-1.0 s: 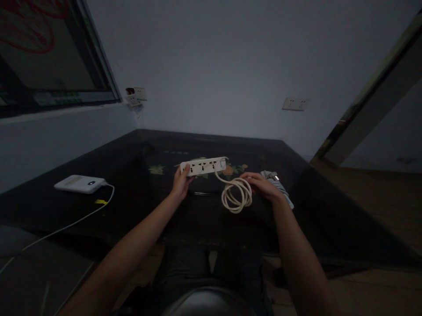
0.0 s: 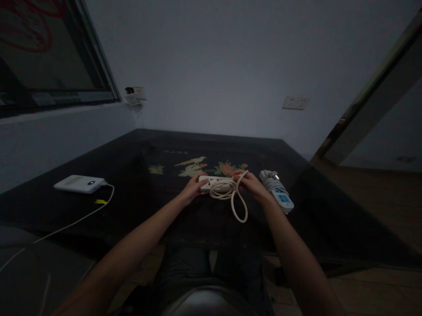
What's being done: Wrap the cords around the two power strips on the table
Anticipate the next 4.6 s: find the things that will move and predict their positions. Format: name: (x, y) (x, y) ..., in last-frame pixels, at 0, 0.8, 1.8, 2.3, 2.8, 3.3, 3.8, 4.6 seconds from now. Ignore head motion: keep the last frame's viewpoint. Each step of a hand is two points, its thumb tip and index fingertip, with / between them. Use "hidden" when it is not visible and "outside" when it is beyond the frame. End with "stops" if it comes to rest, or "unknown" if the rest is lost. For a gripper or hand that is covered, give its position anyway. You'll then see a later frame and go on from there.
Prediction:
left hand: (210, 179)/(207, 177) (210, 189)/(208, 189) (210, 176)/(213, 177) (207, 174)/(212, 175) (203, 172)/(208, 176) (201, 169)/(207, 173) (201, 167)/(207, 167) (202, 171)/(205, 175)
right hand: (233, 177)/(232, 176) (232, 175)/(232, 175) (238, 183)/(234, 182) (246, 169)/(244, 178) (228, 167)/(226, 165) (223, 170)/(220, 164) (226, 156)/(226, 151) (253, 135)/(257, 131)

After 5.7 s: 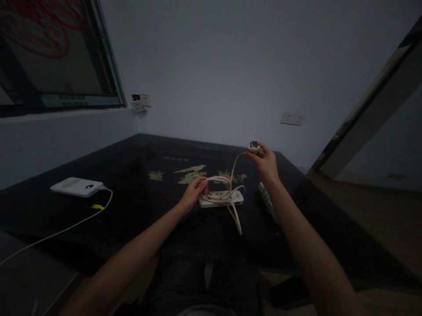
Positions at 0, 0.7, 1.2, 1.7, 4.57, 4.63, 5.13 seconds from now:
white power strip with cream cord: (222, 198) (221, 199) (222, 198) (222, 198) (211, 189) (213, 190) (208, 191)
left hand: (209, 182)/(209, 182) (207, 182)/(206, 182) (202, 178)/(205, 177) (212, 210)/(210, 194) unknown
right hand: (246, 153)/(252, 144) (252, 157)/(257, 157) (261, 138)/(270, 134) (270, 138)/(274, 132) (212, 143)/(206, 133) (204, 147)/(197, 141) (193, 165)/(196, 161)

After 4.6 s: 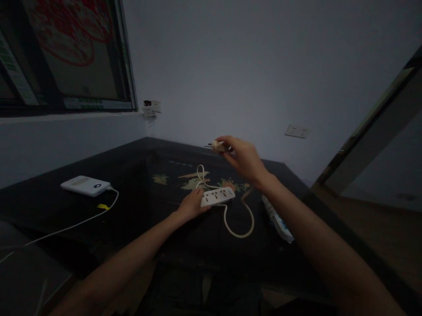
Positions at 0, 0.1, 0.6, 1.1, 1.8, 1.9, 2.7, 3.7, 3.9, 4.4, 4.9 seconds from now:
white power strip with cream cord: (217, 197) (217, 197) (211, 198) (213, 199) (214, 200) (217, 199) (222, 205) (202, 224) (203, 247) (179, 205) (188, 176)
right hand: (221, 151)/(215, 142) (211, 155)/(205, 148) (198, 171)/(201, 167) (201, 172)/(204, 171) (210, 169)/(211, 169) (218, 170)/(220, 170) (229, 174)/(226, 173) (269, 162)/(272, 161) (280, 162)/(282, 160) (284, 173)/(287, 173) (253, 237)/(260, 244)

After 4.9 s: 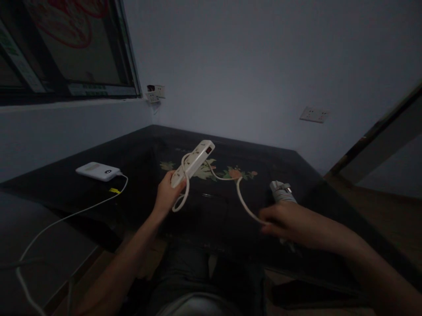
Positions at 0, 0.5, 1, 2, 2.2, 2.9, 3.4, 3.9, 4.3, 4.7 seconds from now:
white power strip with cream cord: (193, 162) (225, 191) (233, 223) (232, 226) (235, 235) (233, 236) (233, 236) (232, 222) (220, 193) (209, 178)
left hand: (187, 178)/(182, 175) (215, 201)/(209, 187) (214, 233)/(218, 211) (211, 237)/(217, 215) (212, 243)/(221, 218) (213, 243)/(221, 221) (213, 244)/(220, 221) (214, 234)/(214, 210) (208, 209)/(201, 192) (200, 194)/(191, 179)
right hand: (260, 224)/(267, 231) (258, 239)/(254, 247) (245, 184)/(244, 188) (256, 174)/(253, 179) (235, 166)/(234, 172) (202, 192)/(202, 195) (223, 191)/(223, 193) (244, 209)/(237, 207) (253, 220)/(246, 218) (255, 243)/(247, 241)

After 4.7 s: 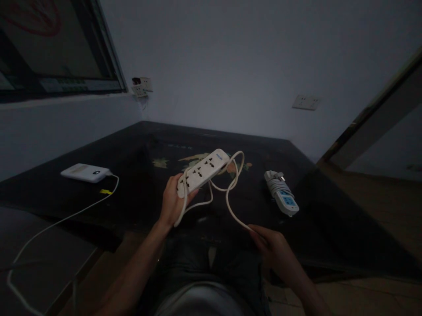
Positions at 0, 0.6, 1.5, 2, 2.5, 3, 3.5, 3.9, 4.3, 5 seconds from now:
white power strip with cream cord: (202, 172) (201, 171) (203, 165) (207, 169) (203, 176) (204, 188) (200, 189) (200, 189) (201, 190) (202, 197)
left hand: (194, 189)/(184, 174) (194, 187)/(185, 174) (198, 181)/(187, 167) (199, 186)/(187, 166) (196, 196)/(182, 176) (197, 204)/(187, 185) (195, 203)/(186, 186) (194, 203)/(184, 186) (194, 205)/(185, 186) (193, 216)/(182, 194)
right hand: (250, 232)/(243, 230) (227, 253)/(218, 248) (208, 261)/(206, 263) (210, 250)/(209, 250) (232, 226)/(233, 226) (238, 237)/(238, 239) (223, 206)/(218, 204) (218, 207)/(217, 208) (234, 202)/(231, 206) (255, 190)/(253, 192)

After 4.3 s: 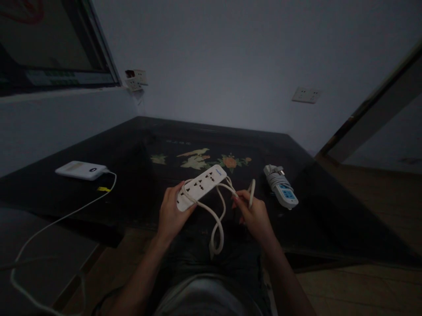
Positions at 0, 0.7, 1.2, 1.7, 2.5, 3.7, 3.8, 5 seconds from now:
white power strip with cream cord: (201, 186) (202, 193) (202, 202) (206, 191) (212, 204) (209, 190) (209, 188) (211, 195)
left hand: (194, 201)/(185, 183) (194, 211)/(182, 190) (190, 218)/(179, 198) (196, 209)/(176, 182) unknown
right hand: (234, 197)/(231, 201) (255, 185)/(253, 187) (246, 182)/(242, 176) (261, 188)/(257, 182) (256, 200)/(252, 184) (209, 214)/(204, 219) (208, 211)/(202, 213) (206, 207)/(210, 182)

